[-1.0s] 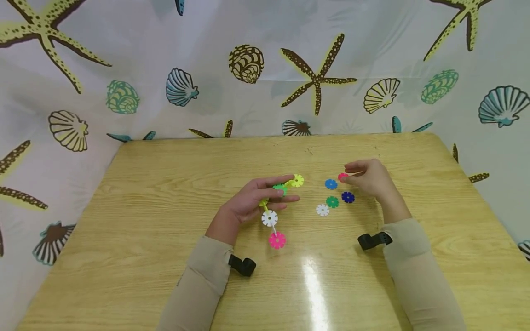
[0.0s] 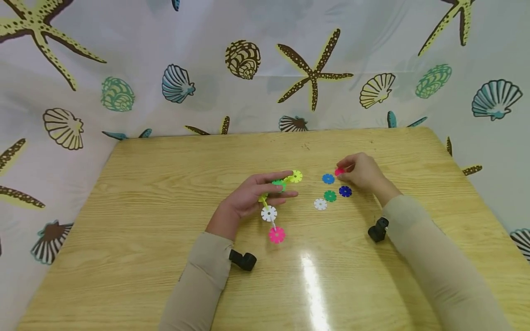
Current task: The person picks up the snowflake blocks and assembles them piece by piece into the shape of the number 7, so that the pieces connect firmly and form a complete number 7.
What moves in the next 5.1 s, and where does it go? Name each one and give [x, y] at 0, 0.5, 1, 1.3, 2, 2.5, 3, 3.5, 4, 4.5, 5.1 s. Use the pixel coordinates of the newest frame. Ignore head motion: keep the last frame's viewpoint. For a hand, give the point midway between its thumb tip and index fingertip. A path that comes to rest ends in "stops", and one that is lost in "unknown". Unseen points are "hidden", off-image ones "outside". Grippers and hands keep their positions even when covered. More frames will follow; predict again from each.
pink snowflake block: [340, 172] [341, 172] [341, 172] [339, 170] [328, 170] [317, 169] [310, 173] [308, 171] [308, 171] [309, 174] [310, 180]
right hand: [317, 171] [319, 171] [319, 170] [318, 168] [306, 168] [297, 167] [291, 171] [290, 169] [292, 170] [293, 172] [295, 178]

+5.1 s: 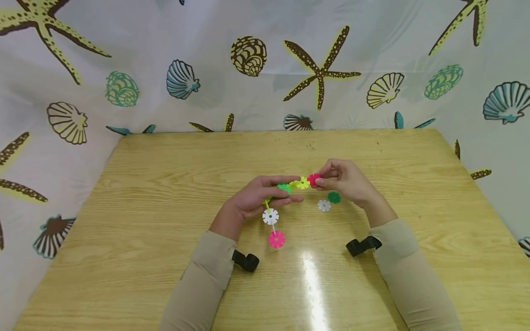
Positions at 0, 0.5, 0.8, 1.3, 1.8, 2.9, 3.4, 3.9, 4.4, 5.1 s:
multicolored chain of snowflake blocks: [282, 189] [284, 190] [283, 188] [285, 193] [285, 194] [277, 207] [278, 205] [275, 200] stops
pink snowflake block: [315, 180] [314, 179] [314, 181] [313, 179] [312, 179] [306, 185] [306, 181] [300, 176] stops
right hand: [299, 178] [297, 178] [297, 178] [297, 178] [297, 179] [292, 182] [295, 175] [306, 169] [305, 174] [311, 177]

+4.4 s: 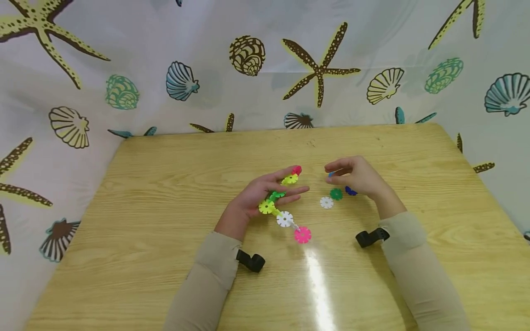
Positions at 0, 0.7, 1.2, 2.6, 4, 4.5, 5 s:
pink snowflake block: [296, 170] [298, 172] [300, 175] [300, 177] [302, 178] [303, 180] [303, 184]
light blue snowflake block: [332, 176] [333, 176] [333, 177] [329, 178] [314, 174] [314, 177] [312, 180]
left hand: [278, 175] [279, 176] [280, 178] [279, 180] [281, 180] [282, 183] [283, 186]
right hand: [306, 172] [312, 175] [312, 176] [310, 174] [298, 171] [298, 172] [296, 175]

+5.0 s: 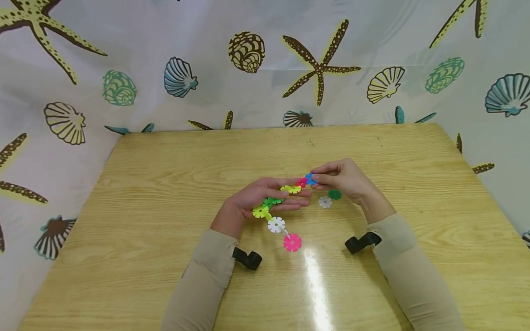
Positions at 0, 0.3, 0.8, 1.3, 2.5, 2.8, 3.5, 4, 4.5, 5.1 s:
pink snowflake block: [301, 183] [301, 182] [300, 180] [299, 180] [302, 179] [300, 179] [297, 182] [293, 182] [290, 178] [287, 172]
light blue snowflake block: [311, 179] [312, 178] [310, 176] [309, 177] [310, 174] [308, 178] [305, 182] [303, 180] [301, 175] [297, 170]
left hand: [281, 185] [280, 184] [280, 183] [279, 183] [282, 179] [281, 180] [284, 181] [283, 179] [281, 176] [277, 171]

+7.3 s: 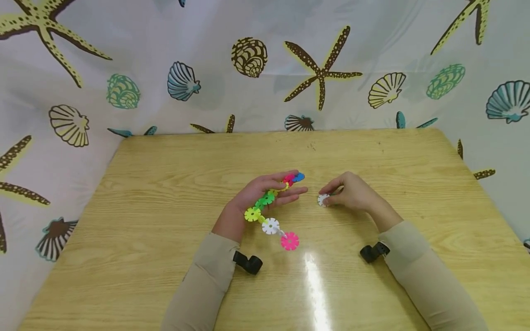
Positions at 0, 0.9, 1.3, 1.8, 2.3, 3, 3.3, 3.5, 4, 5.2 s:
white snowflake block: [324, 200] [313, 184] [313, 184] [312, 180] stops
left hand: [277, 176] [277, 176] [278, 177] [279, 178] [280, 179] [282, 184] [282, 190] [279, 190] [284, 184] [282, 183]
right hand: [302, 195] [295, 180] stops

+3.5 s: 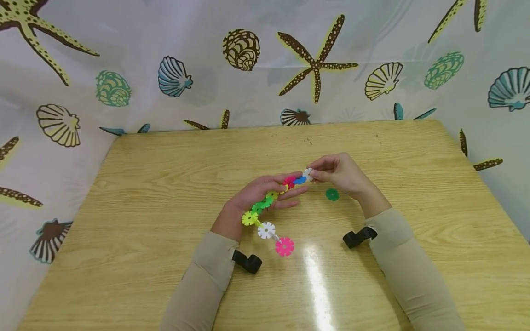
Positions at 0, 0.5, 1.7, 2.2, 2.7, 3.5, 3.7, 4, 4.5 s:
light blue snowflake block: [301, 180] [301, 181] [298, 180] [296, 180] [299, 178] [300, 179] [298, 176] [296, 175] [293, 172]
white snowflake block: [308, 175] [308, 175] [306, 175] [304, 174] [306, 173] [305, 172] [304, 170] [302, 169] [297, 166]
left hand: [274, 187] [280, 180] [278, 179] [277, 180] [281, 177] [283, 175] [282, 173] [280, 172] [275, 170]

